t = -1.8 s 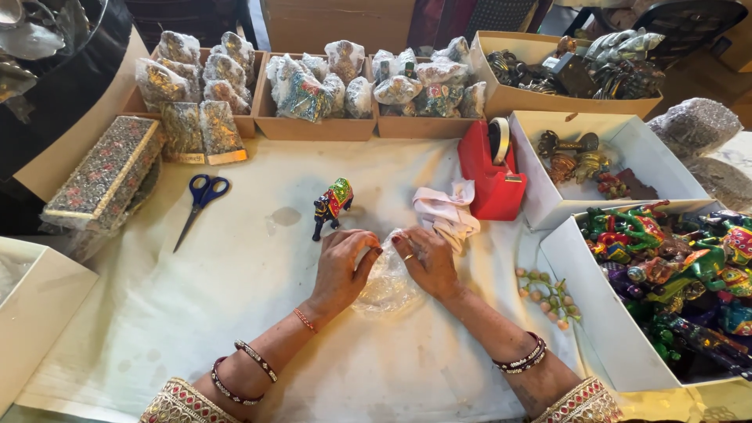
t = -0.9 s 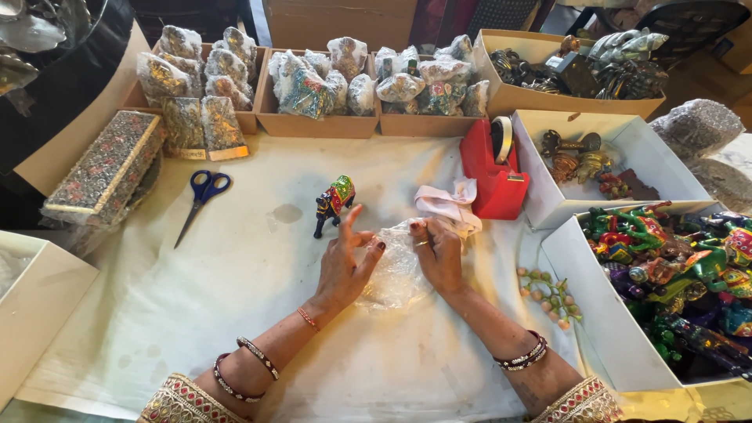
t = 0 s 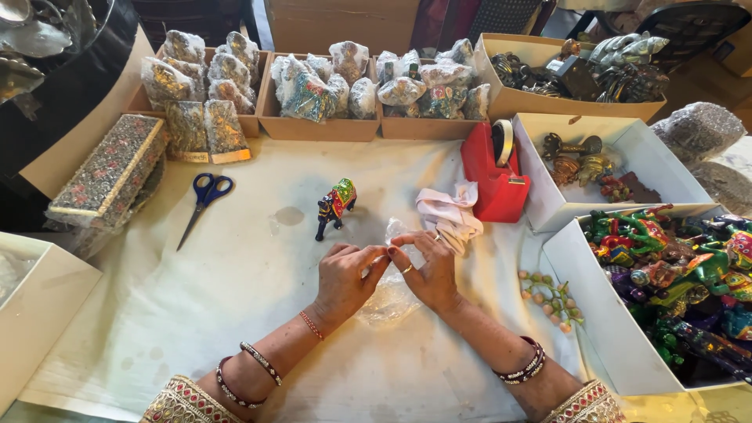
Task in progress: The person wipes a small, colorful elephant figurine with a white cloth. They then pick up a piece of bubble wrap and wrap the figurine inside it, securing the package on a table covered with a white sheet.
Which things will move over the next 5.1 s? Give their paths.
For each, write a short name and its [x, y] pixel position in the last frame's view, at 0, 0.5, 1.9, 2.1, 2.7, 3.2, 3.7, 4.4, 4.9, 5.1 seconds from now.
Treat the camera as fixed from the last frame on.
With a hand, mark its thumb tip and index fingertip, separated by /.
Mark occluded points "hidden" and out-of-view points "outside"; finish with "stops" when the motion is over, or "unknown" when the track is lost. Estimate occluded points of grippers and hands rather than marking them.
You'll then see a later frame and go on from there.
clear bubble wrap sheet: [390, 286] [390, 279] [427, 306] [400, 288] [396, 289] [388, 269] [386, 265] [388, 258] [383, 263] [382, 265]
left hand: [387, 259]/[385, 252] [385, 257]/[383, 252] [418, 355]/[418, 354] [391, 274]/[396, 269] [390, 260]/[386, 246] [376, 249]/[369, 227] [377, 247]/[375, 247] [377, 246]/[374, 245] [365, 240]/[372, 235] [366, 242]/[368, 235]
right hand: [393, 250]/[398, 242] [399, 242]/[399, 240] [395, 257]/[404, 252] [421, 227]/[417, 227] [411, 240]/[409, 236] [408, 230]/[422, 204] [399, 247]/[400, 239] [408, 235]/[403, 230] [397, 244]/[394, 222] [391, 265]/[388, 251]

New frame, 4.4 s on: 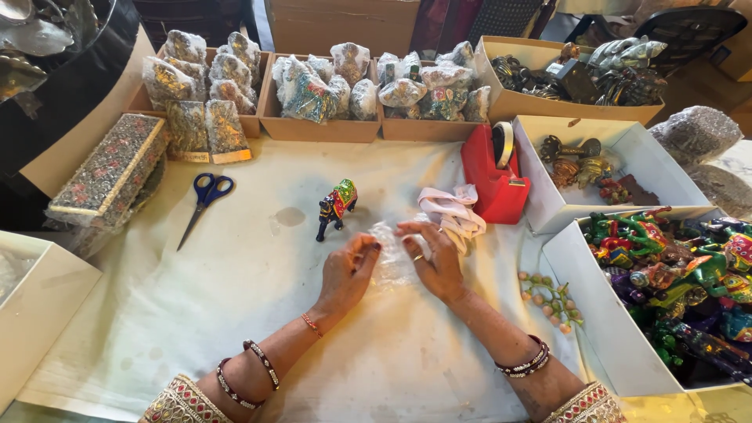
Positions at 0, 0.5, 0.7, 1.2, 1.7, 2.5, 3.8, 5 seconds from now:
pale pinkish-white cloth: [452, 214] [452, 214] [452, 214] [452, 214] [479, 203] [474, 213] stops
left hand: [378, 247]/[375, 246] [366, 241]/[373, 236] [367, 242]/[369, 235] [384, 248]/[378, 236] [378, 246]/[378, 252] [360, 240]/[355, 228] [393, 287]/[389, 277] [370, 260]/[368, 238]
right hand: [409, 236]/[404, 231] [398, 245]/[395, 223] [391, 265]/[389, 251] [411, 235]/[409, 236] [448, 212]/[459, 196] [436, 215]/[430, 219] [397, 257]/[396, 238] [408, 247]/[406, 231]

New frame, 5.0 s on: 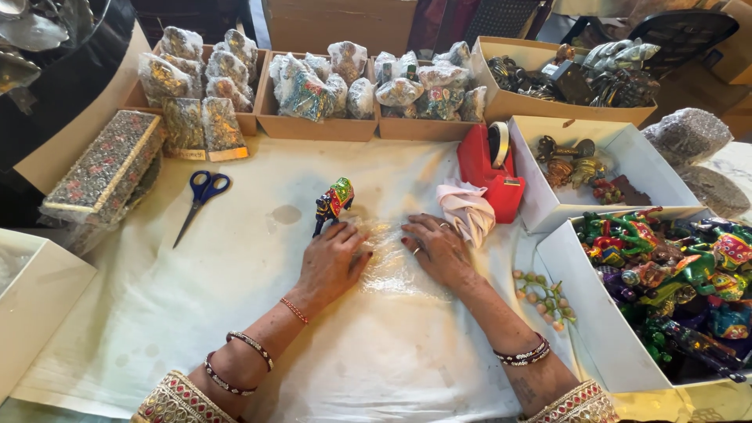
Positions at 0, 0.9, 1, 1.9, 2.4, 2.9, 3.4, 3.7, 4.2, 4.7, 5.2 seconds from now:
colorful painted animal figurine: [335, 202] [323, 193] [343, 200] [417, 204] [420, 203] [421, 202] [429, 197] [386, 230] [379, 245] stops
clear bubble wrap sheet: [388, 261] [373, 258] [373, 258] [381, 251] [375, 268] [378, 277] [372, 252] [378, 268] stops
left hand: [368, 257]/[366, 235] [305, 203]/[308, 199] [322, 208]/[325, 204] [349, 238]/[337, 237] [367, 260]/[353, 236] [362, 276]/[370, 257] [345, 237]/[333, 207] [336, 235]/[324, 203] [342, 242]/[340, 212] stops
right hand: [406, 245]/[403, 228] [410, 231]/[413, 212] [409, 228]/[425, 197] [423, 217]/[441, 195] [425, 216]/[443, 195] [428, 213]/[444, 194] [435, 213]/[453, 192] [401, 237]/[410, 211] [390, 256]/[394, 223] [389, 255]/[389, 223] [390, 258]/[393, 236]

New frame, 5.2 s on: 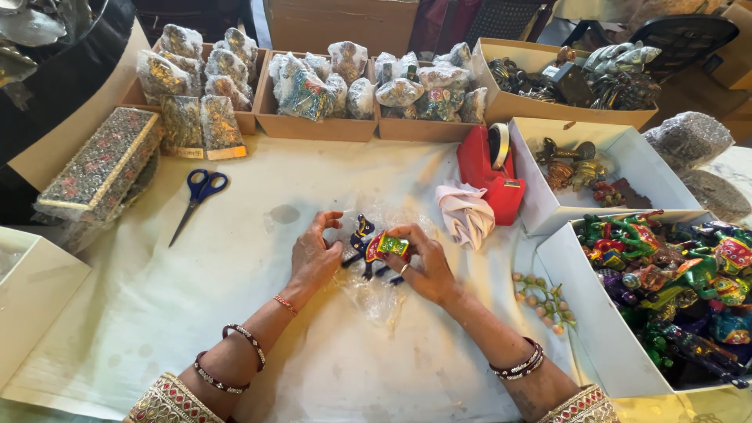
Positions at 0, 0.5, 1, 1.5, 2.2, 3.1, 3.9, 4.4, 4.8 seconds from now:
colorful painted animal figurine: [380, 247] [381, 240] [381, 243] [384, 239] [374, 260] [372, 266] [368, 265] [369, 261] [373, 260]
clear bubble wrap sheet: [376, 273] [378, 259] [379, 259] [380, 259] [376, 254] [376, 257] [374, 252] [373, 260] [379, 269]
left hand: [336, 244]/[338, 215] [337, 243]/[342, 214] [342, 240]/[342, 213] [344, 248]/[344, 214] [342, 233]/[323, 205] [345, 235]/[342, 233] [345, 223]/[344, 223] [353, 231]/[358, 227] [357, 258]/[370, 244]
right hand: [387, 259]/[390, 236] [391, 256]/[393, 239] [384, 264]/[383, 238] [395, 255]/[390, 230] [387, 276]/[377, 254] [387, 283]/[372, 262] [386, 281]/[370, 260] [381, 276]/[371, 255] [378, 278]/[379, 219]

